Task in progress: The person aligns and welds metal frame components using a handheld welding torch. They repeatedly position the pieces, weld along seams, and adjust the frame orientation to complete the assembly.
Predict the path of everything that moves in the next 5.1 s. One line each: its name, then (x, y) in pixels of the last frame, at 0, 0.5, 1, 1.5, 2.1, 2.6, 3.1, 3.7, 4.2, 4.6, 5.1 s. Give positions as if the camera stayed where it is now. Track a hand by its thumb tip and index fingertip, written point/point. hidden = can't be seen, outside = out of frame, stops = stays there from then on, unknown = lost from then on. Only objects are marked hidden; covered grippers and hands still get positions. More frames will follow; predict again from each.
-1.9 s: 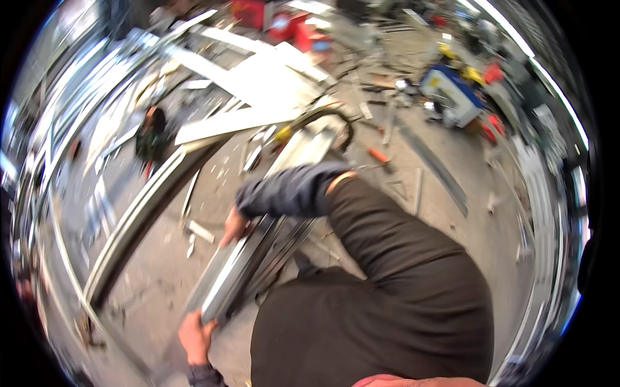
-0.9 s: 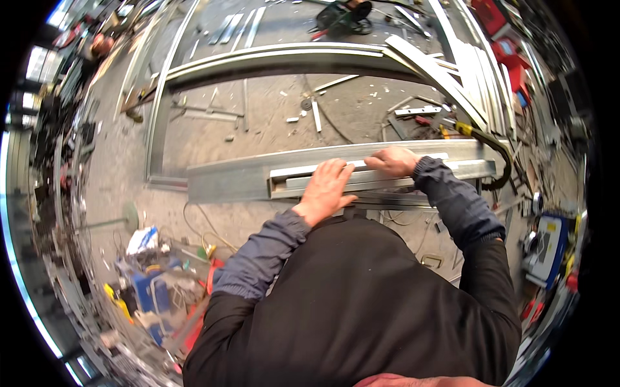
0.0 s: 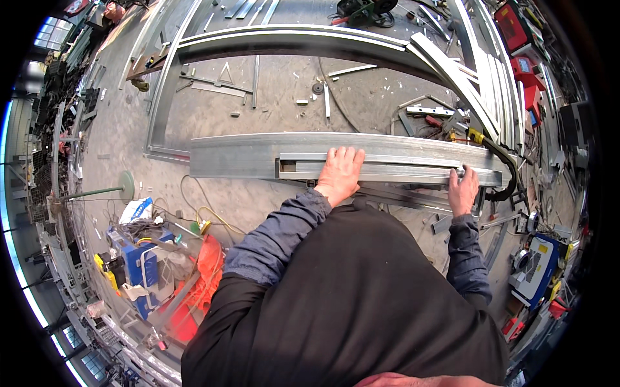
left hand: (356, 185)/(360, 151) (348, 183)/(358, 152) (351, 185)/(357, 151) (357, 184)/(360, 151) (360, 185)/(361, 152) (363, 183)/(364, 150) (364, 168)/(366, 151) (365, 166)/(366, 151) (356, 174)/(360, 162) (343, 184)/(348, 151) (345, 180)/(353, 152)
right hand: (454, 171)/(465, 165) (457, 179)/(464, 177) (463, 175)/(464, 177) (457, 173)/(458, 176) (446, 161)/(459, 159) (427, 171)/(447, 146) (408, 186)/(409, 148) (405, 184)/(405, 147) (403, 189)/(401, 154) (385, 166)/(390, 148) (370, 141)/(378, 137)

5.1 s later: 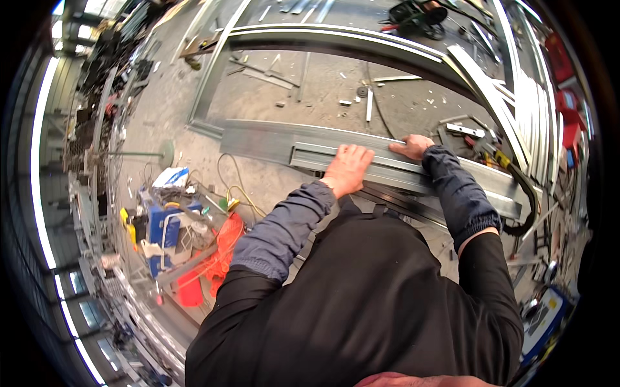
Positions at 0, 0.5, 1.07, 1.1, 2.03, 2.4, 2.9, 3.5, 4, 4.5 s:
narrow steel square tube: (383, 162) (383, 173) (386, 177) (386, 176) (384, 174) (385, 172) stops
handheld laser welding torch: (490, 151) (490, 151) (485, 146) (487, 146) (507, 165) (531, 209) (527, 196) (332, 206) (325, 203) (328, 203)
left hand: (360, 178)/(371, 151) (359, 188)/(370, 165) (350, 190)/(360, 163) (349, 190)/(359, 163) (378, 199)/(374, 164) (379, 198)/(378, 163) (376, 194)/(381, 162) (383, 176)/(385, 161) (386, 181)/(387, 160) (387, 180)/(385, 165)
right hand: (392, 146)/(404, 144) (392, 156)/(404, 157) (478, 159)/(485, 149) (480, 161)/(487, 150) (514, 191)/(516, 182) (522, 237)/(520, 239) (519, 235)/(486, 200) (356, 226)/(359, 207) (347, 220)/(346, 197) (350, 218)/(350, 199)

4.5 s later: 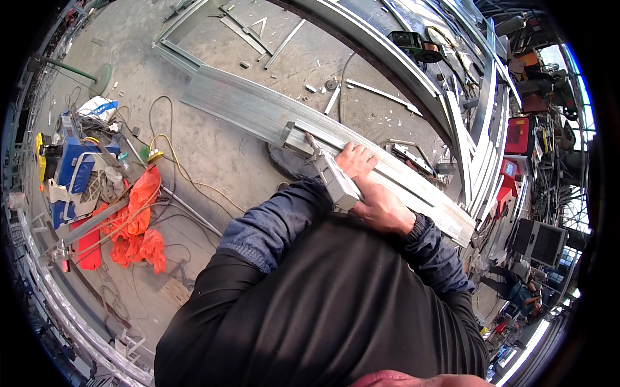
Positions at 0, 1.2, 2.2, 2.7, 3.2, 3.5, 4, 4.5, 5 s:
narrow steel square tube: (374, 169) (375, 171) (375, 171) (375, 170) (370, 172) (365, 164) (360, 166) (359, 168) (362, 172)
handheld laser welding torch: (336, 181) (339, 183) (341, 183) (343, 185) (400, 172) (395, 136) (363, 122) stops
left hand: (370, 175)/(371, 161) (369, 172)/(372, 159) (367, 173)/(373, 156) (368, 170)/(374, 156) (361, 179)/(368, 162) (359, 172)/(366, 163) (357, 175)/(364, 168) (353, 182)/(367, 167) (349, 190)/(366, 167)
right hand: (352, 203)/(349, 183) (350, 206)/(355, 188) (354, 208)/(359, 192) (357, 208)/(354, 186) (408, 200)/(401, 193) (408, 155)/(411, 173) (379, 129)/(376, 151) (376, 129)/(362, 147) (375, 130)/(365, 151)

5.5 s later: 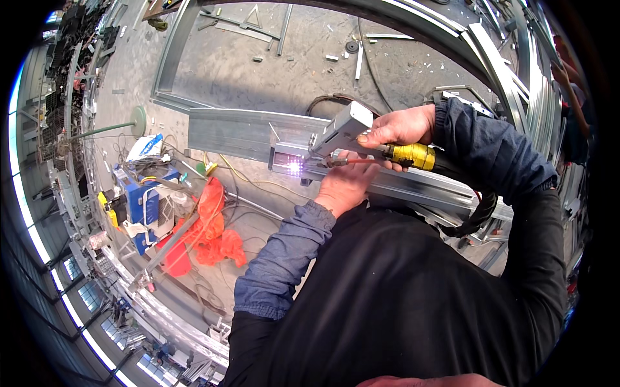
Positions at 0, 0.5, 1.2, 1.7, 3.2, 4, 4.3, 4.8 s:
narrow steel square tube: (378, 170) (379, 170) (370, 169) (389, 161) (373, 164) (377, 167) stops
handheld laser welding torch: (341, 131) (342, 132) (349, 127) (473, 198) (449, 164) stops
left hand: (366, 186)/(375, 167) (365, 188)/(374, 165) (360, 185)/(367, 163) (360, 181)/(375, 149) (361, 182)/(366, 155) (353, 186)/(364, 158) stops
right hand: (357, 141)/(358, 162) (358, 141)/(358, 161) (369, 143)/(366, 162) (472, 229)/(466, 220) (467, 175)/(466, 191) (462, 173)/(468, 194) (461, 174)/(457, 187) (461, 174)/(457, 187)

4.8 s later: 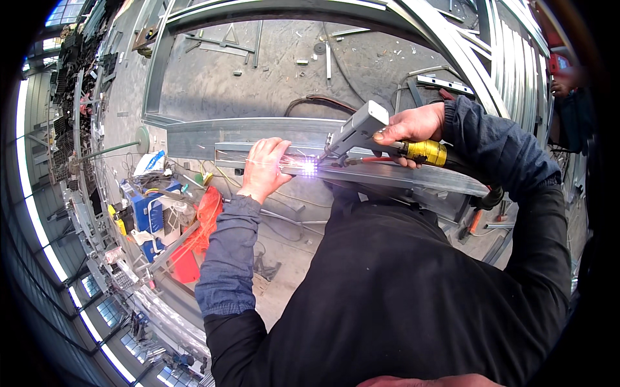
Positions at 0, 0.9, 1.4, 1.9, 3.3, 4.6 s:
narrow steel square tube: (310, 152) (308, 152) (326, 157) (335, 144) stops
handheld laser welding torch: (356, 131) (358, 133) (348, 137) (393, 142) (394, 154) (394, 158)
left hand: (287, 173)/(288, 143) (286, 169)/(286, 139) (287, 167)/(278, 134) (284, 164)/(270, 126) stops
right hand: (373, 138)/(384, 155) (374, 145)/(381, 162) (364, 147)/(368, 157) (409, 167)/(400, 160) (401, 181)/(393, 173) (409, 176)/(396, 166)

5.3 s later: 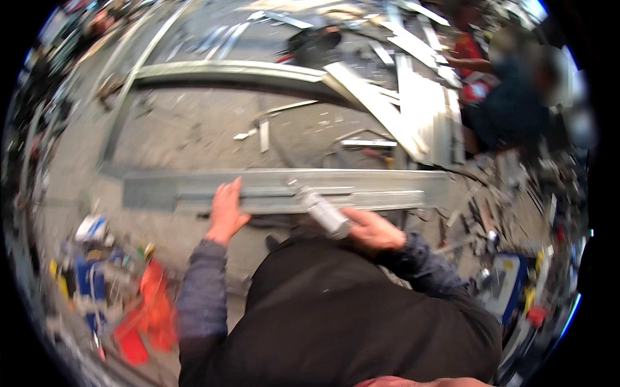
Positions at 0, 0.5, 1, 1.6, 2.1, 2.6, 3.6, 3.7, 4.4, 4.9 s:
narrow steel square tube: (266, 192) (261, 194) (262, 194) (263, 194) (262, 195) (263, 195) (263, 194) (263, 194) (293, 200) (291, 201)
handheld laser welding torch: (323, 212) (293, 238) (293, 237) (289, 235) (290, 236) (292, 237) (309, 238) (338, 228) (393, 193) (379, 181)
left hand: (245, 215)/(236, 179) (249, 217)/(240, 180) (252, 216)/(241, 179) (251, 216)/(240, 176) (250, 217)/(240, 177) (248, 217)/(239, 178) (246, 218)/(237, 178) (245, 221)/(237, 178) (310, 222)/(307, 177) (308, 225)/(309, 180)
right hand: (338, 224)/(327, 219) (306, 248)/(305, 242) (305, 247)/(309, 240) (305, 246)/(310, 242) (306, 246)/(308, 239) (307, 246)/(309, 238) (328, 246)/(322, 234) (357, 242)/(342, 232) (415, 191)/(403, 194) (396, 175)/(392, 190)

